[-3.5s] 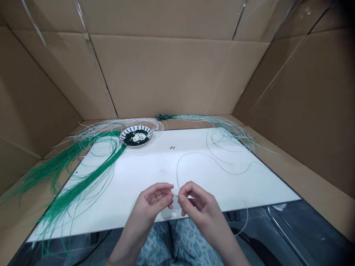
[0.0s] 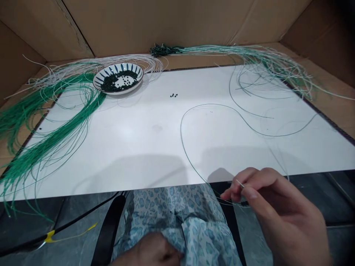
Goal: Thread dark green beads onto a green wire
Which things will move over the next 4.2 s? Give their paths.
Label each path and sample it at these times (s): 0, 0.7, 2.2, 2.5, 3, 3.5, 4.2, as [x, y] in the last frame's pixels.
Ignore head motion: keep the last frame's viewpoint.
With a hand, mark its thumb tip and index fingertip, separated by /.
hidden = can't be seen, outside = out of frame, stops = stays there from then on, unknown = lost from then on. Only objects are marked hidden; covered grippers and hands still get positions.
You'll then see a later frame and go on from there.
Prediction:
thin green beading wire: [201, 104] [209, 104] [211, 76] [196, 75] [195, 75] [197, 81] [193, 80]
dark green bead: hidden hidden [154, 187] [149, 185] [151, 184] [157, 190] [167, 190]
left hand: [178, 253]/outside [172, 218]/[170, 215] unknown

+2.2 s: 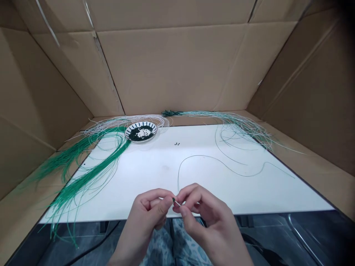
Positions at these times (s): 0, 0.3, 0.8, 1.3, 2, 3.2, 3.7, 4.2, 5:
thin green beading wire: [193, 156] [189, 155] [188, 154] [190, 154] [188, 153] [189, 151] [189, 150] [190, 150] [186, 149]
dark green bead: [174, 199] [171, 198] [171, 199] [174, 205] [178, 205] [180, 196] hidden hidden hidden
left hand: [172, 194]/[176, 205] [170, 192]/[175, 199] [171, 196]/[173, 200] [169, 200]/[175, 201] [175, 202]/[179, 202] [177, 195]/[179, 194] [185, 193]/[180, 196] [186, 189]/[182, 193] [164, 174]/[166, 180]
right hand: [176, 206]/[184, 216] [174, 205]/[181, 215] [177, 207]/[182, 213] [179, 211]/[186, 216] [177, 201]/[182, 211] [174, 194]/[179, 201] [180, 193]/[184, 202] [182, 190]/[185, 198] [171, 178]/[174, 187]

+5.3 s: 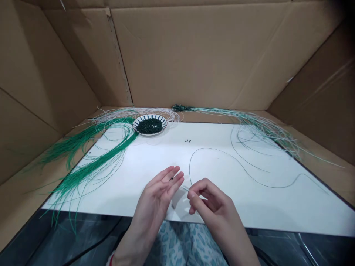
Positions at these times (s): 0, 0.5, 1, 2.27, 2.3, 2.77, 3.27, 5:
thin green beading wire: [202, 149] [202, 150] [205, 151] [209, 151] [209, 151] [209, 151] [208, 148] [223, 146]
dark green bead: [172, 178] [177, 184] [181, 189] [186, 194] [186, 194] [188, 196] [188, 193] [204, 161]
left hand: [171, 181]/[174, 168] [179, 180]/[179, 166] [183, 186]/[182, 169] [185, 191]/[184, 169] [185, 191]/[184, 169] [188, 193]/[186, 171] [187, 191]/[188, 199] [180, 165]/[178, 175]
right hand: [187, 189]/[192, 201] [190, 193]/[191, 202] [189, 196]/[190, 210] [189, 197]/[194, 208] [189, 197]/[194, 208] [187, 198]/[190, 204] [188, 193]/[190, 204] [263, 100]/[271, 97]

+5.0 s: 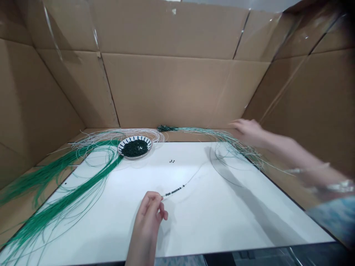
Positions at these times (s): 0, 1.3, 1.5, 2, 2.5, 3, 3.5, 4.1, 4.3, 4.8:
thin green beading wire: [199, 169] [210, 162] [209, 163] [207, 164] [195, 176] [190, 178] [190, 178] [191, 178] [191, 178] [193, 173]
dark green bead: hidden hidden hidden hidden [169, 210] [165, 215] [167, 218] [170, 221] [168, 221] [168, 212]
left hand: [162, 192]/[160, 202] [175, 160]/[173, 158] [176, 160]/[174, 158] [182, 169]/[180, 173] [170, 204]/[169, 212] [166, 213]/[166, 217] [167, 217]/[170, 218] [168, 220]/[170, 222] [167, 223]/[169, 224] [169, 213]/[171, 215]
right hand: [225, 129]/[228, 128] [200, 193]/[202, 199] [198, 193]/[200, 200] [196, 188]/[195, 194] [174, 213]/[177, 219] [171, 217]/[173, 224] [172, 223]/[175, 230] [168, 218]/[174, 227] [168, 217]/[171, 229] [169, 209]/[170, 219]

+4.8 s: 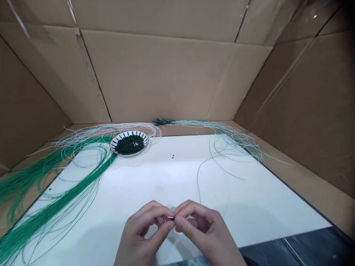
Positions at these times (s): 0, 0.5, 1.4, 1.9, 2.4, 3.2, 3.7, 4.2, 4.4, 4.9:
thin green beading wire: [198, 171] [198, 167] [195, 172] [193, 170] [194, 173] [193, 175] [193, 177] [191, 177] [190, 179] [191, 180]
dark green bead: [172, 219] [172, 216] [172, 212] [172, 210] hidden hidden hidden hidden hidden hidden
left hand: [173, 219]/[175, 221] [174, 215]/[173, 221] [172, 211]/[172, 216] [172, 209]/[172, 216] [171, 209]/[170, 218] [169, 210]/[171, 207] [168, 203]/[169, 206] [165, 204]/[165, 204] [166, 206]/[165, 205] [167, 203]/[165, 202]
right hand: [173, 216]/[175, 227] [170, 215]/[170, 222] [167, 215]/[169, 208] [166, 211]/[171, 212] [170, 212]/[170, 218] [172, 212]/[175, 220] [170, 208]/[173, 219] [171, 210]/[171, 219] [173, 205]/[174, 217] [175, 205]/[174, 216]

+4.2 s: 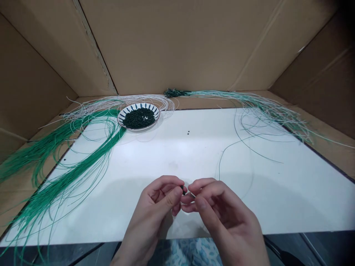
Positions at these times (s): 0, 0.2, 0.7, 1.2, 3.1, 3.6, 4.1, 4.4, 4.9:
thin green beading wire: [221, 157] [220, 159] [221, 161] [220, 160] hidden hidden [222, 169] [231, 150] [232, 156]
left hand: [183, 186]/[181, 185] [185, 188]/[182, 187] [185, 186]/[183, 183] [189, 194]/[188, 194] outside outside [176, 207]/[181, 199] [188, 193]/[187, 190] [184, 192]/[186, 195]
right hand: [192, 194]/[192, 205] [195, 190]/[196, 203] [198, 190]/[196, 202] [196, 196]/[198, 207] unknown

